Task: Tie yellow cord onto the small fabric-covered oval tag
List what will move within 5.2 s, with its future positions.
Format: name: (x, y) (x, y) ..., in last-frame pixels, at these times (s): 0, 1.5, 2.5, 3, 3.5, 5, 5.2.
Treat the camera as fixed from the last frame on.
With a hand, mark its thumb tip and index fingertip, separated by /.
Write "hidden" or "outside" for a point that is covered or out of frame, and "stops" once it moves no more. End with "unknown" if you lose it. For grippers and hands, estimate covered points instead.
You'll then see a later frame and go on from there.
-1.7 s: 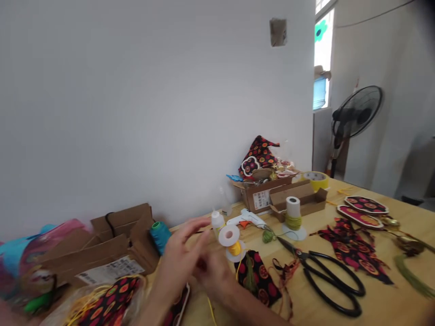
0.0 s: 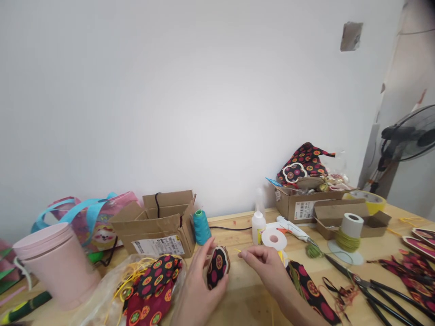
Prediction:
small fabric-covered oval tag: (217, 268) (221, 288) (224, 287) (227, 287) (229, 285) (210, 266) (214, 286)
yellow cord: (238, 259) (232, 261) (233, 264) (235, 262) outside (240, 244) (239, 272)
left hand: (221, 274)/(213, 241) (222, 274)/(232, 260) (229, 280)/(236, 254) (233, 285)/(241, 259) (236, 290)/(248, 279) (207, 274)/(218, 248) (221, 292)/(224, 250)
right hand: (240, 250)/(238, 261) (236, 267)/(230, 263) (240, 270)/(236, 275) (240, 268)/(235, 271) (234, 266)/(231, 272) (257, 226)/(262, 233) (252, 246)/(256, 253)

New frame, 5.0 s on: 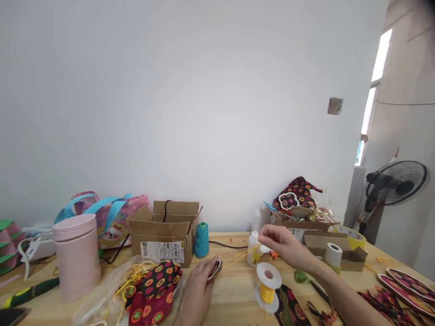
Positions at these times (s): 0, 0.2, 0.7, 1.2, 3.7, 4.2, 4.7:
small fabric-covered oval tag: (215, 270) (219, 286) (208, 294) stops
yellow cord: (243, 253) (240, 278) (241, 257) (236, 249) (299, 257) (230, 302) (228, 301)
white spool of yellow cord: (268, 288) (268, 288) (268, 288) (290, 251) hidden (291, 259) (277, 250)
left hand: (207, 282)/(218, 259) (218, 302)/(223, 262) (237, 257)/(240, 267) (212, 251)/(217, 260) (185, 250)/(188, 256) (194, 251)/(197, 257) (204, 249)/(208, 256)
right hand: (259, 239)/(262, 246) (252, 257)/(255, 264) (252, 272)/(248, 254) (297, 239)/(289, 237) unknown

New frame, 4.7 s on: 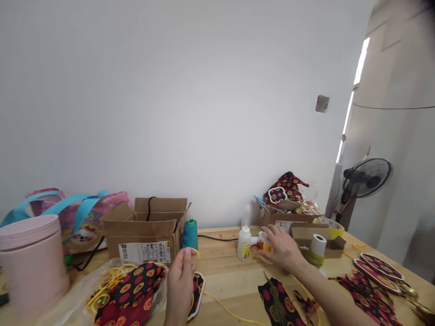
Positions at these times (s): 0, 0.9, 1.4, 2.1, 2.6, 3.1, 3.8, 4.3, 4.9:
small fabric-covered oval tag: (196, 295) (196, 295) (196, 295) (204, 290) (203, 286) (202, 285) (202, 285) (202, 285) (209, 291)
yellow cord: (217, 302) (277, 305) (279, 297) outside (229, 325) outside (240, 310) outside outside
left hand: (192, 249)/(196, 256) (231, 275)/(238, 275) outside/(228, 295) (206, 311)/(216, 297) (202, 310)/(216, 297) (204, 305)/(214, 297) (204, 281)/(205, 317) (215, 301)/outside (217, 289)/(229, 323)
right hand: (260, 245)/(261, 232) (274, 281)/(266, 273) (228, 325)/(227, 320) outside outside outside (238, 308)/(244, 309) (233, 311)/(231, 302) outside

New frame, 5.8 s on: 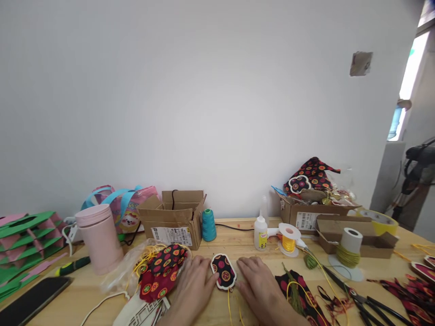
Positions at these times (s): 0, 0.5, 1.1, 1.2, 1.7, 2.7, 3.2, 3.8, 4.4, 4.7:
small fabric-covered oval tag: (224, 272) (236, 259) (245, 242) (240, 235) (197, 208) (233, 238) (233, 248) (228, 249) (231, 255) (232, 257)
yellow cord: (230, 307) (230, 307) (230, 307) (262, 278) (239, 264) (250, 265) (240, 271) (234, 266) stops
left hand: (215, 272)/(214, 262) (228, 260)/(220, 244) (260, 258)/(258, 254) (255, 250)/(253, 246) (211, 220)/(207, 219) (246, 250)/(242, 249) (243, 262)/(240, 254) (237, 259)/(237, 256) (244, 260)/(243, 270) (246, 264)/(246, 273)
right hand: (240, 281)/(234, 267) (240, 264)/(242, 244) (255, 249)/(254, 238) (253, 250)/(246, 239) (250, 299)/(246, 313) (240, 276)/(247, 291) (240, 283)/(249, 299) (247, 265)/(246, 275) (246, 265)/(249, 281) (249, 269)/(251, 284)

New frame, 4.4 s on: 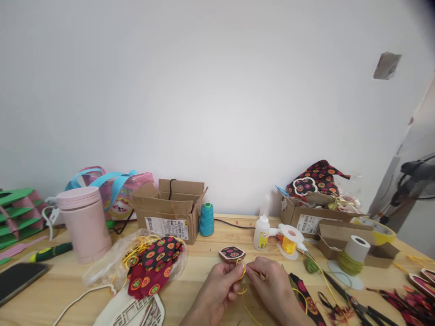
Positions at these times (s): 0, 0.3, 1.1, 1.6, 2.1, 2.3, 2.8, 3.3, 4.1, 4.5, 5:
small fabric-covered oval tag: (232, 254) (232, 256) (233, 252) (233, 253) (240, 258) (244, 261) (252, 266) (252, 253) (251, 229) (277, 211) (286, 210)
yellow cord: (243, 272) (244, 273) (245, 262) (249, 261) (252, 260) (251, 259) (258, 260) (248, 319) (251, 283) (260, 263) (266, 273)
left hand: (247, 261)/(243, 271) (249, 265)/(247, 275) (248, 261)/(248, 261) (248, 258)/(250, 262) (238, 252)/(236, 252) (238, 253)/(236, 255) (255, 269)/(253, 300) unknown
right hand: (246, 265)/(248, 282) (248, 269)/(249, 285) (248, 254)/(246, 263) (254, 254)/(253, 264) (278, 239)/(276, 242) (279, 238)/(278, 246) (261, 269)/(258, 273) (266, 322)/(262, 317) (256, 244)/(248, 249) (274, 225)/(267, 226) (284, 225)/(281, 229)

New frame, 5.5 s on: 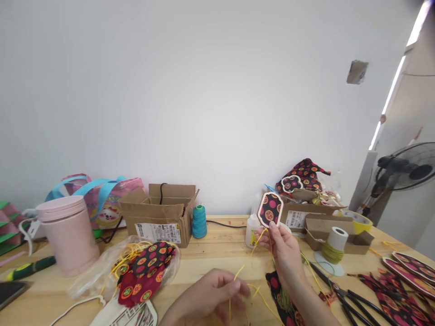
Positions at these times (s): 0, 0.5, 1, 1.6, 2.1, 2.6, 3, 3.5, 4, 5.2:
small fabric-covered oval tag: (270, 209) (236, 233) (233, 242) (235, 237) (237, 235) (233, 251) (232, 253) (232, 246) (224, 240) (224, 244)
yellow cord: (242, 269) (239, 264) (235, 277) (236, 261) (233, 269) (239, 270) (247, 284) (232, 280) (227, 271) (227, 264)
left hand: (240, 278)/(247, 291) (245, 263)/(245, 258) (240, 262)/(239, 271) (234, 258)/(234, 264) (232, 256)/(232, 256) (235, 265)/(236, 278) (245, 271)/(242, 289) (240, 257)/(240, 266) (218, 244)/(223, 247) (221, 251)/(224, 251)
right hand: (268, 223)/(265, 228) (240, 246)/(240, 256) (240, 246)/(244, 261) (240, 247)/(241, 257) (240, 245)/(242, 256) (236, 249)/(246, 270) (234, 256)/(239, 270) (235, 276)/(236, 287) (225, 295)/(223, 306) (230, 267)/(230, 278)

